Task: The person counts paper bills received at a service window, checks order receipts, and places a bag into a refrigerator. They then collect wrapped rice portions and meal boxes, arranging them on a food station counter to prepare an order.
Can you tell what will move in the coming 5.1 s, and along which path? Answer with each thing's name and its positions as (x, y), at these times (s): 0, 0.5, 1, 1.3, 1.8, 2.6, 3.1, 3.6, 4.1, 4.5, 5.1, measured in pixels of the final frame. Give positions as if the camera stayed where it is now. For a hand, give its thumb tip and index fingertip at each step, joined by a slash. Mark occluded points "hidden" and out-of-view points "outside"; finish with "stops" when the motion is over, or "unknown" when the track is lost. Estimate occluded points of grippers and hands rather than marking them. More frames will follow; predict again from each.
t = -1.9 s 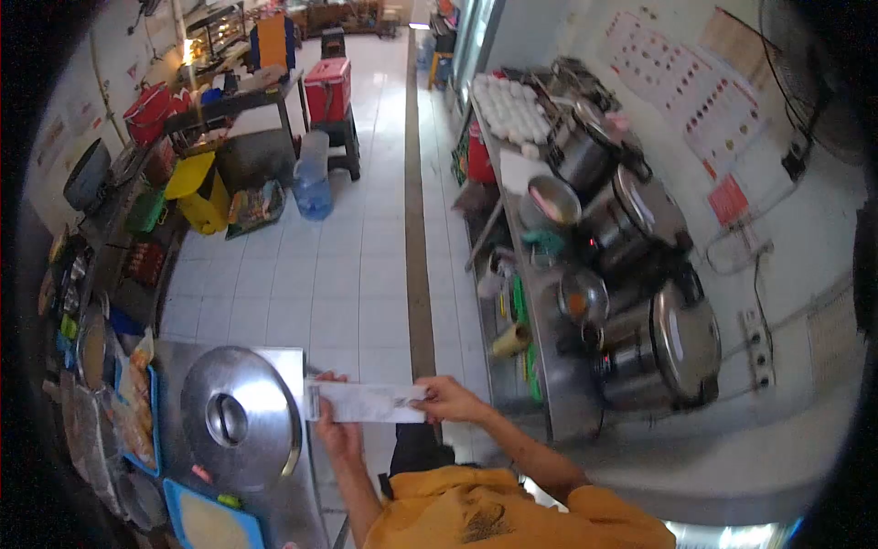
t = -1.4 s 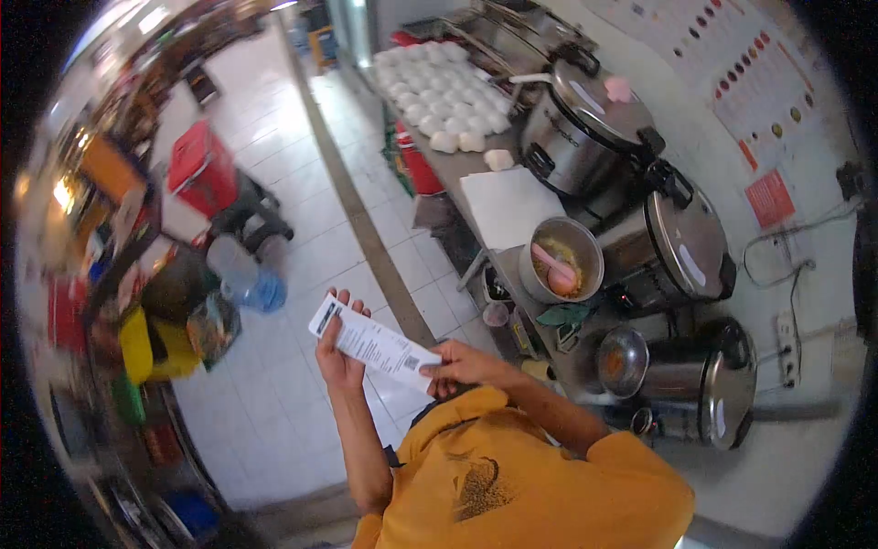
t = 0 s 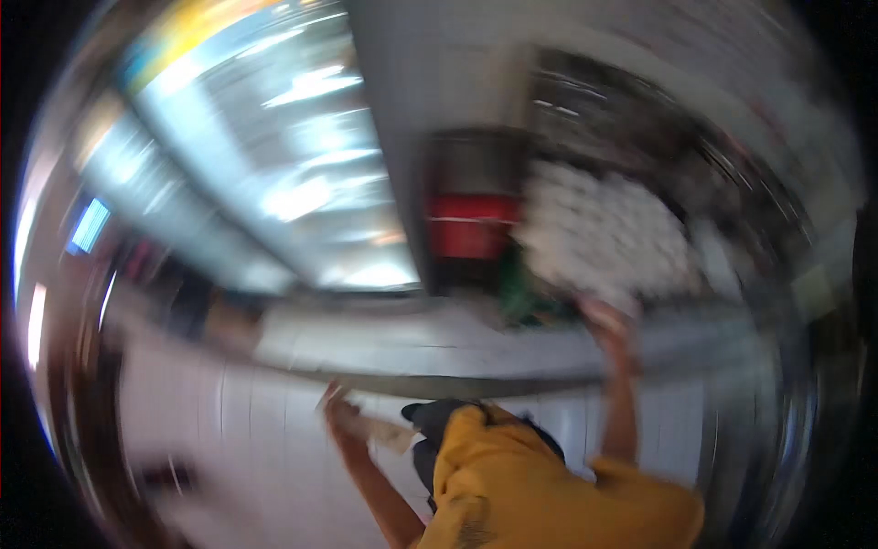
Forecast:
white paper order receipt: (376, 430) (411, 441) (642, 392) (676, 329) (696, 347) (711, 356) (702, 412) (570, 467) outside outside hidden
paper-wrapped rice portion: hidden (448, 402) (671, 382) (696, 309) (680, 314) (692, 331) (680, 416) (528, 465) outside outside hidden
small paper-wrapped rice portion: (687, 251) (687, 251) (687, 251) (687, 251) (683, 253) (700, 283) (697, 280) (660, 304) (253, 485) outside hidden
loosely wrapped rice portion: (691, 273) (691, 273) (691, 273) (691, 273) (691, 273) hidden hidden (635, 311) (259, 489) outside hidden
left hand: (337, 400)/(343, 382) (425, 402)/(423, 400) (664, 375)/(660, 374) (689, 305)/(683, 306) (680, 303)/(671, 299) (692, 335)/(684, 330) (680, 433)/(671, 422) (526, 484)/(518, 466) outside outside unknown
right hand: (529, 367)/(525, 343) (433, 428)/(448, 388) (658, 386)/(675, 373) (709, 318)/(716, 298) (679, 251)/(688, 253) (705, 285)/(695, 281) (702, 289)/(692, 275) (619, 341)/(606, 333) (254, 488)/(248, 484) outside unknown

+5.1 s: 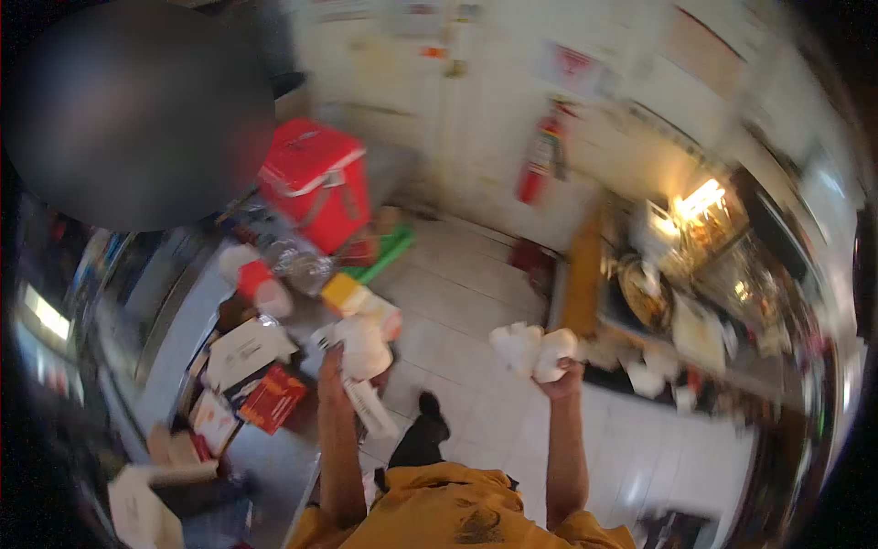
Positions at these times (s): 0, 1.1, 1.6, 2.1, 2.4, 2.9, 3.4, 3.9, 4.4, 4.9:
white paper order receipt: (364, 398) (366, 175) (346, 185) (326, 194) (337, 178) (365, 226) (633, 426) (739, 442) (775, 402) (779, 376)
paper-wrapped rice portion: (362, 347) (344, 165) (311, 175) (286, 180) (305, 157) (372, 187) (638, 429) (747, 456) (778, 432) (777, 375)
small paper-wrapped rice portion: (556, 354) (357, 112) (316, 80) (315, 189) (308, 155) (426, 259) (613, 421) (742, 469) (776, 440) (779, 379)
loosely wrapped rice portion: (519, 347) (345, 136) (299, 101) (330, 186) (324, 172) hidden hidden hidden hidden hidden
red cooler box with hinged lid: (314, 181) (314, 181) (294, 189) (292, 186) (293, 181) (319, 185) stops
left hand: (331, 346)/(343, 329) (336, 163)/(323, 184) (305, 177)/(297, 187) (273, 181)/(251, 196) (299, 158)/(271, 169) (367, 190)/(339, 216) (635, 431)/(636, 448) (746, 450)/(740, 454) (785, 397)/(778, 403) (783, 363)/(781, 362)
right hand: (557, 365)/(543, 338) (362, 117)/(346, 130) (326, 85)/(299, 100) (327, 193)/(320, 202) (326, 160)/(309, 168) (358, 152)/(337, 173) (614, 411)/(611, 443) (740, 465)/(738, 466) (778, 438)/(774, 438) (777, 379)/(773, 377)

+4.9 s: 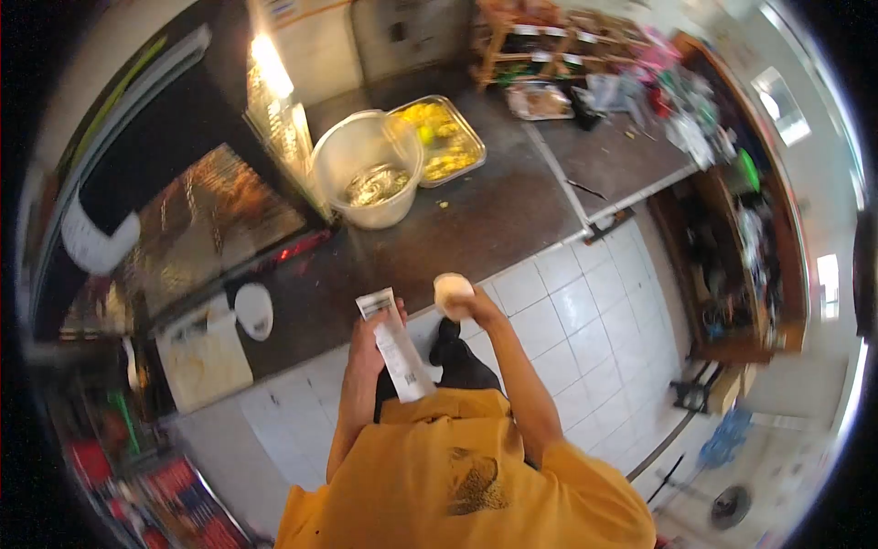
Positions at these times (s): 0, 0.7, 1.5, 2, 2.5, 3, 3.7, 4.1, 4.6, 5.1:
white paper order receipt: (395, 346) (366, 299) (201, 164) (188, 119) (148, 158) (142, 170) stops
paper-wrapped rice portion: (451, 288) (426, 269) stops
small paper-wrapped rice portion: (457, 302) (468, 247) (473, 238) stops
left hand: (387, 311)/(392, 297) (329, 259)/(332, 242) (157, 309)/(136, 269) (118, 169)/(110, 146) (124, 266)/(74, 228) (251, 528)/(242, 530) outside outside (223, 544)/(222, 542) (224, 543)/(223, 541)
right hand: (450, 301)/(448, 289) (461, 250)/(465, 241) (159, 172)/(175, 183) (140, 135)/(157, 131) (230, 334)/(233, 320) (246, 493)/(243, 483) (208, 491)/(205, 484) (205, 546)/(201, 544) (211, 539)/(201, 541) (211, 539)/(204, 542)

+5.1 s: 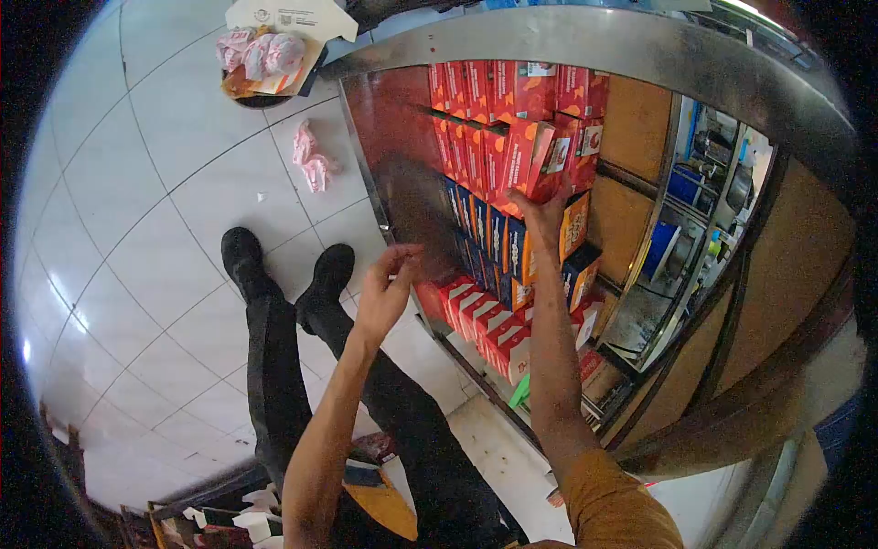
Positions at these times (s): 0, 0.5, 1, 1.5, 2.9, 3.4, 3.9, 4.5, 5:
red meal box with green side: (532, 165) (429, 237) (344, 305) (320, 311) outside outside outside stops
red meal box with white label: (583, 151) (583, 151) (583, 151) (577, 151) hidden hidden outside outside outside
large paper-wrapped rice portion: hidden (427, 211) hidden hidden outside outside outside stops
left hand: (415, 261)/(420, 250) (404, 227)/(423, 214) (286, 300)/(317, 249) (263, 315)/(295, 258) outside outside outside outside outside
right hand: (510, 190)/(565, 170) (457, 293)/(494, 241) (540, 201)/(526, 181) (558, 165)/(600, 151) unknown

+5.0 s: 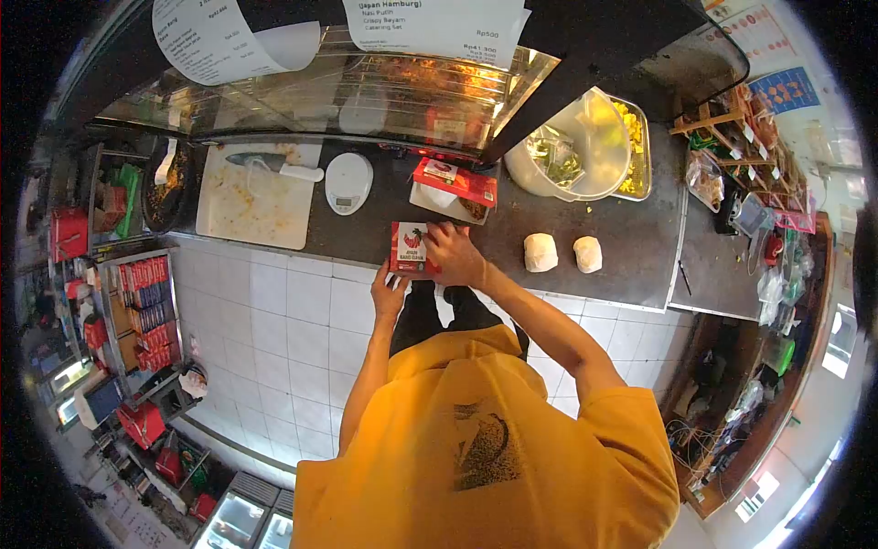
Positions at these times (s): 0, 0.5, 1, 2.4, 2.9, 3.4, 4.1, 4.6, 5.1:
large paper-wrapped rice portion: (435, 196) (437, 194) (436, 183) (165, 340) (136, 379) (127, 425) (133, 429) (131, 435) (135, 446)
left hand: (407, 277)/(393, 258) (407, 271)/(395, 258) (426, 255)/(422, 238) (178, 341)/(159, 334) (135, 379)/(138, 382) (133, 430)/(136, 434) (139, 442)/(143, 445) (133, 442)/(136, 442) (118, 441)/(117, 441)
right hand: (432, 268)/(430, 241) (451, 209)/(449, 188) (422, 202)/(445, 182) (160, 356)/(155, 325) (133, 376)/(133, 374) (125, 424)/(131, 424) (132, 426)/(135, 424) (130, 430)/(133, 424) (131, 440)/(136, 433)

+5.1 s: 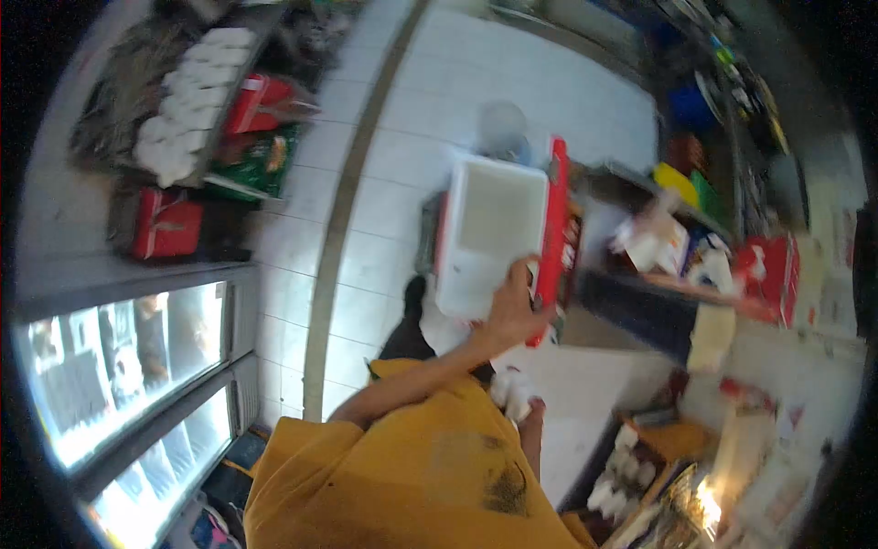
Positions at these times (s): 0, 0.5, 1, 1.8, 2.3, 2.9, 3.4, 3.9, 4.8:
large paper-wrapped rice portion: (513, 393) (480, 378) (288, 263) (126, 189) (129, 208) (106, 204) hidden hidden hidden
left hand: (548, 302)/(533, 256) (446, 292)/(431, 256) (297, 244)/(310, 234) (146, 197)/(149, 196) (125, 204)/(131, 213) (161, 216)/(150, 219) (459, 464)/(471, 459) outside outside
right hand: (544, 403)/(529, 376) (513, 380)/(503, 356) (328, 253)/(334, 236) (149, 186)/(152, 179) (264, 175)/(271, 176) (355, 308)/(361, 304) (438, 527)/(444, 521) (414, 517)/(414, 514) outside

